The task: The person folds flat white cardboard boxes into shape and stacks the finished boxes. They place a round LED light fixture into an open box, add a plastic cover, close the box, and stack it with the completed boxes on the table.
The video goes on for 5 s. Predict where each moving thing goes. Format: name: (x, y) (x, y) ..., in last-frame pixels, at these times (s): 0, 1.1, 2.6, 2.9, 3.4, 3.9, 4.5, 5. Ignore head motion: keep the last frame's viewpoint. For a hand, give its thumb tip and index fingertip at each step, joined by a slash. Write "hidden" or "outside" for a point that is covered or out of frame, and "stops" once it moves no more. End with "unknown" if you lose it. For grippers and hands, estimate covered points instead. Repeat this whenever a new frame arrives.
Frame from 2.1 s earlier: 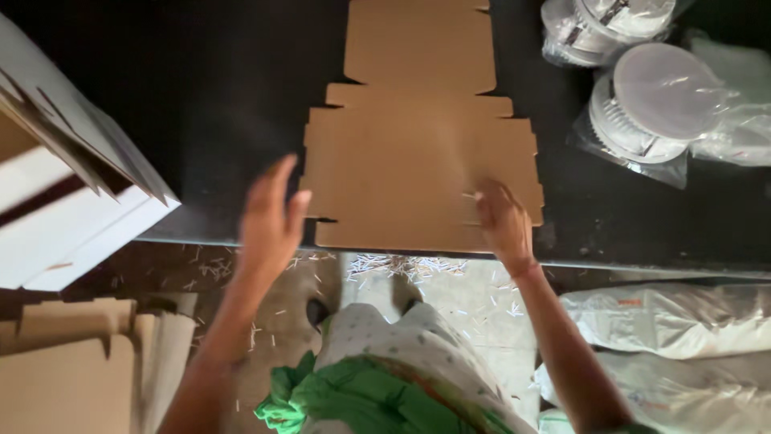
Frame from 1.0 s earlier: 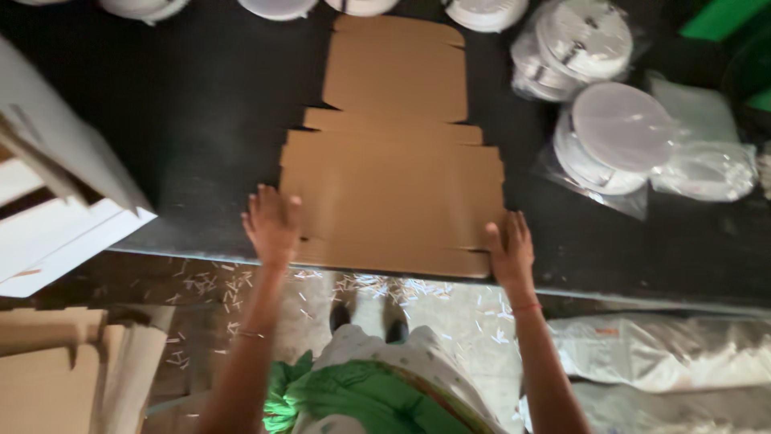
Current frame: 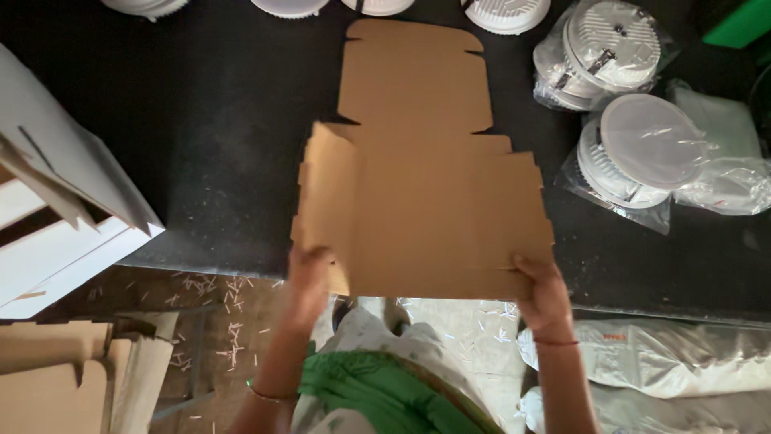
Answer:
white and brown folding cardboard box: (419, 199) (420, 199) (429, 193) (423, 195) (442, 178) (441, 182) (434, 157) (448, 158)
left hand: (333, 256)/(333, 228) (366, 147)/(362, 139) (361, 319)/(365, 295) (379, 303)/(387, 275) (339, 209)/(335, 184) (379, 85)/(408, 104) (371, 125)/(380, 143) (367, 155)/(389, 161)
right hand: (520, 260)/(518, 242) (483, 164)/(479, 161) (458, 326)/(460, 313) (438, 324)/(441, 305) (460, 265)/(448, 256) (462, 265)/(456, 257) unknown

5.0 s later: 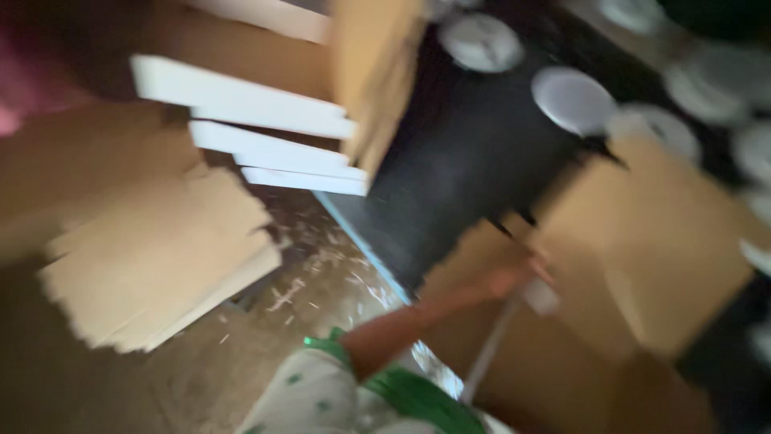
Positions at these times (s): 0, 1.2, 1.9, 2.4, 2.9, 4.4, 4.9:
white and brown folding cardboard box: (608, 325) (589, 350) (615, 356) (604, 336) (617, 342) (598, 318) (589, 312)
left hand: (539, 264)/(550, 282) (541, 293)/(543, 256) (551, 386)/(552, 353) (546, 286)/(563, 279) (509, 315)/(516, 319) (555, 377)/(546, 359) (575, 406)/(571, 374)
right hand: outside/(518, 418) (525, 386)/(540, 370) (553, 400)/(564, 408) (528, 388)/(554, 365) outside/(648, 429) (563, 383)/(580, 366) (599, 393)/(619, 378)

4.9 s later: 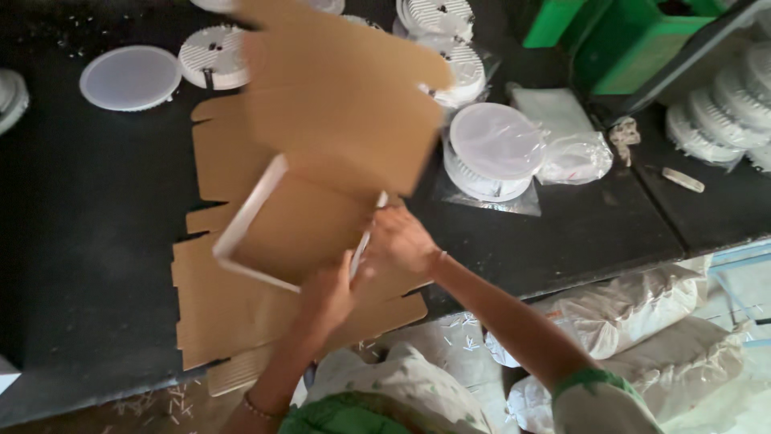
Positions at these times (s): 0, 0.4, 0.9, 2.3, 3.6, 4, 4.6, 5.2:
white and brown folding cardboard box: (313, 211) (313, 220) (322, 228) (317, 222) (299, 165) (303, 165) (301, 167) (295, 167)
round white LED fixture in plastic bag: (496, 141) (500, 139) (461, 189) (314, 244) hidden hidden hidden hidden
left hand: (368, 271)/(351, 256) (348, 301)/(339, 266) (356, 290)/(352, 278) (264, 194)/(238, 163) (223, 142)/(191, 114) (209, 114)/(198, 122) (211, 110)/(211, 112) (205, 122)/(203, 116)
right hand: (375, 244)/(372, 223) (481, 162)/(483, 142) (509, 142)/(504, 142) (382, 182)/(388, 144) (375, 123)/(382, 97) (392, 108)/(392, 103) (383, 114)/(383, 107) (378, 125)/(375, 113)

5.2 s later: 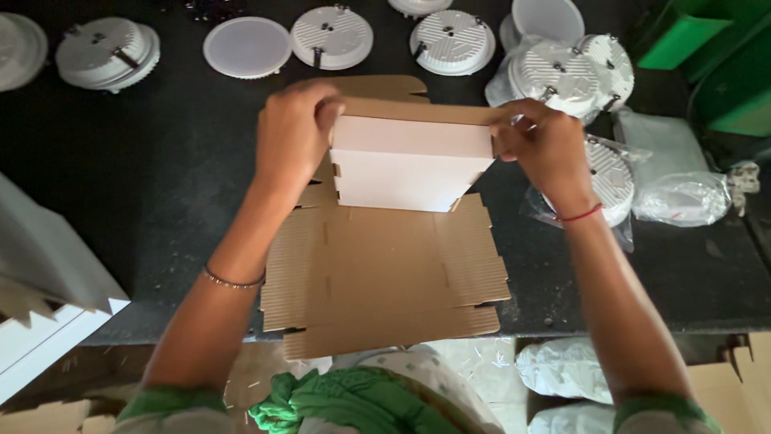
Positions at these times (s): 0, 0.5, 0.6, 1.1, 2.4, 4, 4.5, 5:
white and brown folding cardboard box: (410, 159) (408, 161) (407, 160) (408, 157) (348, 293) hidden hidden hidden
nested stack of open white boxes: (48, 301) (48, 301) (48, 301) (48, 301) outside (24, 158) stops
left hand: (339, 103)/(338, 96) (341, 154)/(336, 146) (343, 152)/(334, 148) (329, 147)/(332, 128) outside outside outside outside
right hand: (499, 130)/(497, 118) (477, 168)/(486, 141) (487, 169)/(492, 144) (449, 203)/(454, 207) (404, 263)/(394, 258) unknown

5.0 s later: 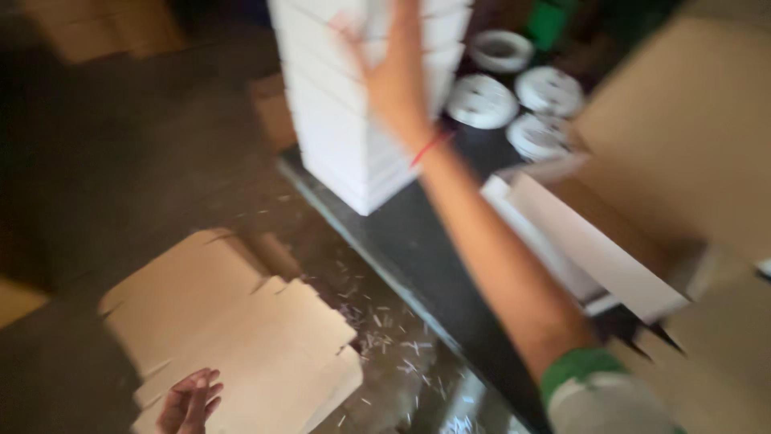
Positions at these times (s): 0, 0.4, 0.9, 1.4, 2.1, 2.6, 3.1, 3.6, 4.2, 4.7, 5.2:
left hand: (202, 378)/(206, 376) (396, 305)/(398, 300) (538, 404)/(541, 359) (548, 396)/(568, 363) (569, 399)/(560, 368) (572, 396)/(574, 387) outside/(613, 433) outside (715, 397)/(697, 379) (691, 423)/(707, 404) (699, 382)/(699, 371)
right hand: (335, 25)/outside outside/(446, 416) outside (649, 422)/(673, 391) outside outside outside outside outside outside outside

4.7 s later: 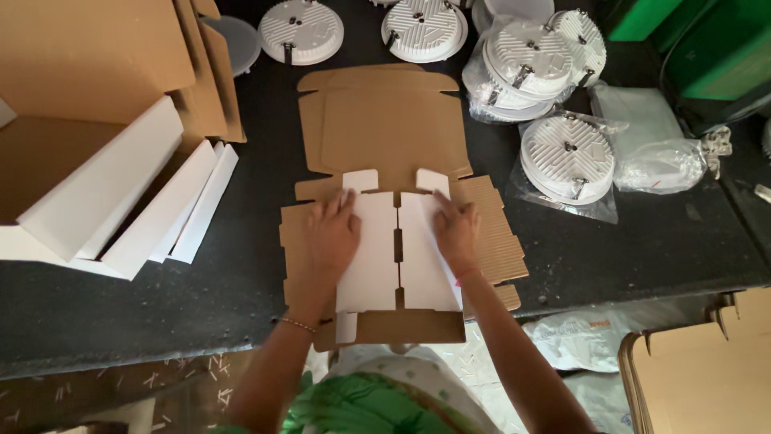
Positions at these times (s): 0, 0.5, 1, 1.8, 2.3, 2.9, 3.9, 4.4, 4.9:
white and brown folding cardboard box: (395, 223) (386, 226) (386, 208) (407, 223) (397, 220) (378, 223) (417, 220) (414, 225) (421, 243)
left hand: (351, 216)/(351, 193) (344, 181)/(343, 171) (360, 255)/(362, 236) (375, 365)/(384, 336) (370, 320)/(340, 281) (269, 272)/(239, 248) (307, 164)/(339, 165) (320, 164)/(359, 173) (312, 203)/(353, 220)
right hand: (438, 213)/(439, 193) (434, 171)/(435, 169) (509, 284)/(482, 298) (685, 367)/(666, 322) (372, 353)/(365, 340) (376, 347)/(362, 330) (443, 313)/(429, 305) (430, 322)/(425, 315) (443, 345)/(440, 342)

